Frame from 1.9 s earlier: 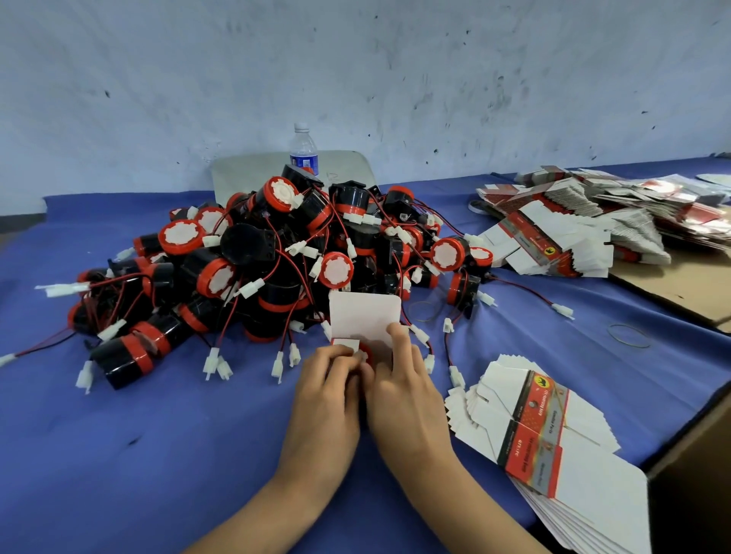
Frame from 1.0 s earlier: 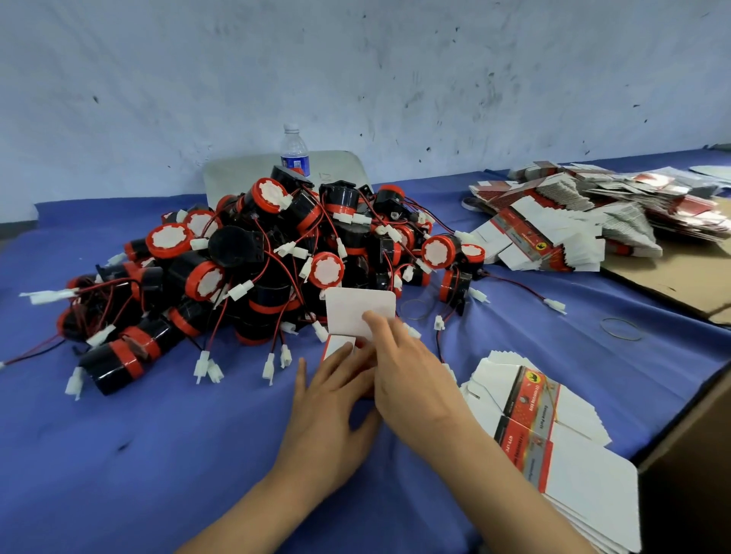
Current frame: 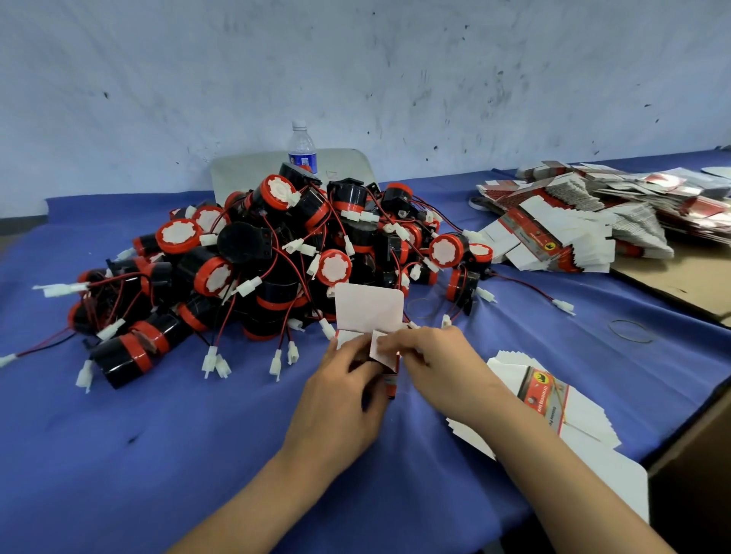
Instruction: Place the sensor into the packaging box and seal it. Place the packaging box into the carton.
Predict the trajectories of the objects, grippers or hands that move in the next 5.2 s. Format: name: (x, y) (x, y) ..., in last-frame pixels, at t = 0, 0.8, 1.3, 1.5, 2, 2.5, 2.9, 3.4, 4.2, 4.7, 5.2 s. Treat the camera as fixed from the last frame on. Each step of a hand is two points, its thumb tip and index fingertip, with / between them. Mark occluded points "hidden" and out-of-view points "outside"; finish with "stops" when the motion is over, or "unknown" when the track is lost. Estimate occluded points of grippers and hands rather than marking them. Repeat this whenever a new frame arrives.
red and white packaging box: (368, 345) (400, 369) (385, 377) (383, 378) (380, 375) (380, 372) (382, 381) (706, 225) hidden hidden hidden
red and white packaging box: (548, 423) (548, 423) (548, 423) (548, 423) (548, 423) (548, 423) (548, 423) (548, 423) (548, 423) (454, 437) (455, 431)
left hand: (382, 382)/(393, 368) (399, 388)/(402, 381) (384, 373)/(360, 344) (360, 367)/(371, 358) (358, 365)/(366, 363) (364, 401)/(378, 367) (385, 407)/(382, 360) (339, 367)/(335, 314) (433, 436)/(443, 391) (430, 494)/(453, 422) (464, 480)/(454, 433)
right hand: (407, 345)/(372, 345) (394, 299)/(425, 340) (376, 364)/(364, 337) (374, 366)/(365, 334) (383, 374)/(367, 334) (392, 392)/(373, 337) (381, 399)/(381, 343) (684, 258)/(671, 252) (532, 420)/(533, 391) (467, 388)/(482, 381) (464, 375)/(454, 377)

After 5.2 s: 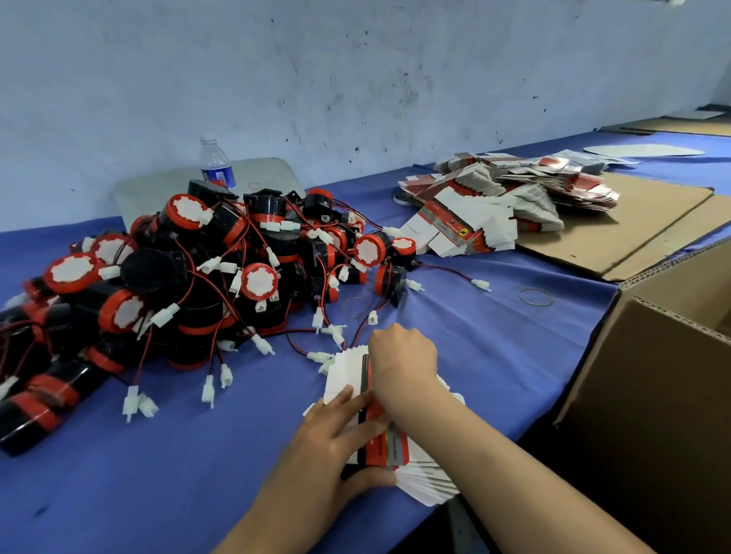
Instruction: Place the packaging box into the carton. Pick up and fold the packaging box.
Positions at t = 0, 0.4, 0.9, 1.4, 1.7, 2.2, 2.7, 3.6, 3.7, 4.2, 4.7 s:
red and white packaging box: (379, 420) (387, 405) (304, 328) (272, 335) (263, 338) (277, 361) (300, 362) (244, 353) (241, 365) (245, 403) (256, 408)
left hand: (400, 463)/(392, 421) (398, 471)/(390, 431) (274, 361)/(285, 369) (252, 364)/(216, 321) (261, 374)/(212, 318) (227, 361)/(287, 372) (280, 349)/(258, 319) (298, 380)/(189, 313) (298, 383)/(208, 316) (230, 383)/(176, 311) (236, 392)/(187, 312)
right hand: (397, 364)/(388, 368) (430, 332)/(437, 340) (435, 345)/(445, 357) (293, 324)/(344, 269) (290, 372)/(317, 293) (311, 340)/(322, 318) (281, 355)/(272, 334) (289, 316)/(313, 259) (270, 352)/(270, 285) (249, 406)/(249, 343) (257, 387)/(272, 381)

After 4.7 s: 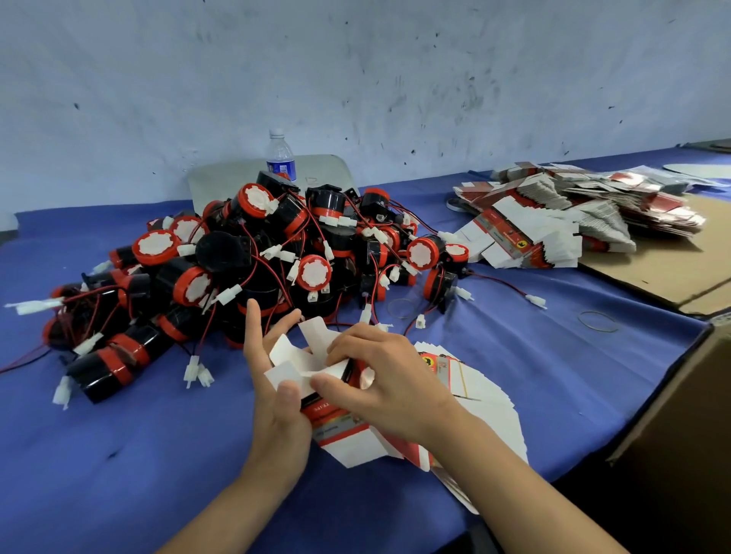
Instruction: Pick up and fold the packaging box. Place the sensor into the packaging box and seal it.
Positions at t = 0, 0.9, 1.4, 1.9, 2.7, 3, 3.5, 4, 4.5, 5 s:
red and white packaging box: (331, 391) (328, 390) (323, 397) (337, 395) (330, 388) (344, 386) (353, 437) (264, 470) stops
left hand: (301, 374)/(259, 293) (307, 377)/(268, 302) (303, 351)/(252, 296) (307, 343)/(314, 348) (291, 370)/(303, 335) (266, 328)/(271, 308) (240, 330)/(226, 291) (254, 329)/(254, 309) (252, 313)/(282, 331) unknown
right hand: (313, 373)/(323, 369) (328, 379)/(309, 308) (303, 384)/(291, 360) (298, 408)/(308, 325) (300, 389)/(326, 303) (327, 334)/(326, 317) (312, 371)/(316, 409) (318, 356)/(327, 373) (333, 328)/(319, 343) (334, 323)/(326, 332)

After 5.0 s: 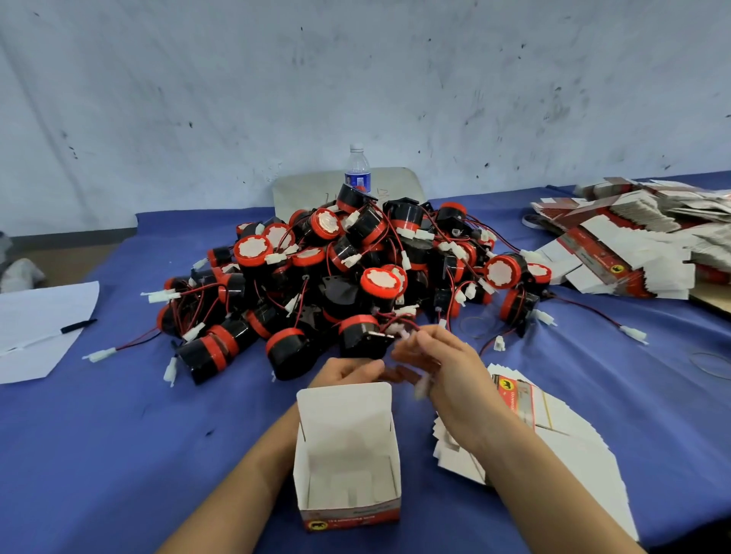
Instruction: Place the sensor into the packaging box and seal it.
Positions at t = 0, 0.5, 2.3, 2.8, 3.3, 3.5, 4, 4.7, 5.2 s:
red and white packaging box: (348, 466) (348, 466) (348, 466) (348, 466) (348, 466) (348, 466) (396, 410) (408, 364) (413, 356)
black and red wired sensor: (363, 336) (321, 318) (364, 363) (377, 370) (409, 320) (334, 412) (405, 361) (397, 379) (399, 367)
right hand: (413, 336)/(406, 345) (448, 313)/(452, 330) (411, 359)/(413, 341) (368, 390)/(370, 335) (394, 333)/(413, 289) (328, 460)/(318, 364) (401, 379)/(397, 322) (416, 379)/(403, 375) (460, 350)/(442, 327)

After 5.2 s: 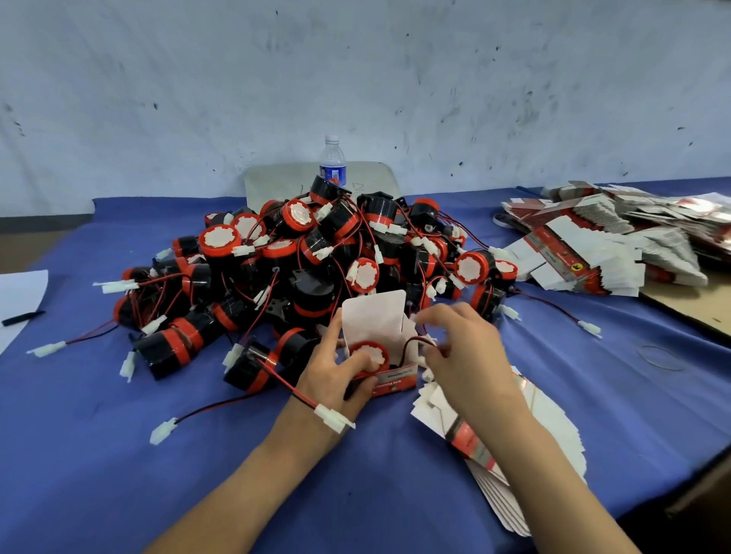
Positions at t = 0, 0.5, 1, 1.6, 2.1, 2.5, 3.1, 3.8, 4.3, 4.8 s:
red and white packaging box: (380, 348) (377, 350) (378, 350) (377, 349) (376, 347) (376, 346) (381, 347) (390, 357) (395, 373) (376, 382)
left hand: (367, 371)/(359, 329) (375, 377)/(372, 377) (373, 379)/(373, 375) (380, 374)/(382, 349) (379, 374)/(378, 328) (370, 370)/(375, 338) (360, 382)/(375, 354) (385, 388)/(391, 361) (415, 421)/(397, 379) (349, 362)/(365, 351)
right hand: (428, 343)/(411, 320) (466, 358)/(467, 359) (419, 303)/(417, 297) (415, 354)/(407, 346) (400, 339)/(389, 335) (394, 342)/(385, 365) (393, 344)/(391, 357) (417, 339)/(425, 347) (402, 321)/(384, 326) (378, 377)/(363, 349)

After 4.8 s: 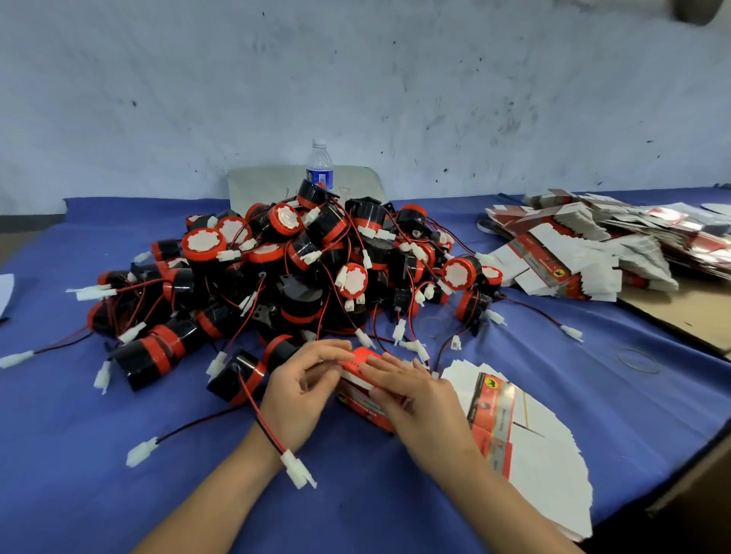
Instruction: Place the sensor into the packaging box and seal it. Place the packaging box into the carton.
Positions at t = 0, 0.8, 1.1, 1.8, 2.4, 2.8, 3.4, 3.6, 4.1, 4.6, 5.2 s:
red and white packaging box: (368, 391) (375, 389) (373, 395) (374, 387) (377, 387) (618, 240) hidden hidden hidden hidden hidden
flat red and white packaging box: (493, 427) (493, 427) (493, 427) (493, 427) (493, 427) (493, 427) (493, 427) (495, 438) (478, 427) (517, 320) (413, 353)
left hand: (338, 369)/(355, 358) (377, 423)/(378, 360) (380, 413)/(373, 359) (374, 402)/(366, 361) (374, 386)/(386, 364) (333, 347)/(345, 329) (338, 352)/(360, 349) (369, 369)/(383, 371) (418, 440)/(437, 435) (434, 461)/(456, 418) (346, 348)/(384, 344)
right hand: (369, 385)/(353, 357) (386, 410)/(354, 367) (400, 388)/(383, 366) (405, 384)/(403, 400) (381, 409)/(375, 354) (625, 254)/(653, 242) (458, 486)/(451, 385) (470, 422)/(466, 402) (450, 474)/(444, 403) (553, 321)/(561, 285) (454, 351)/(448, 328)

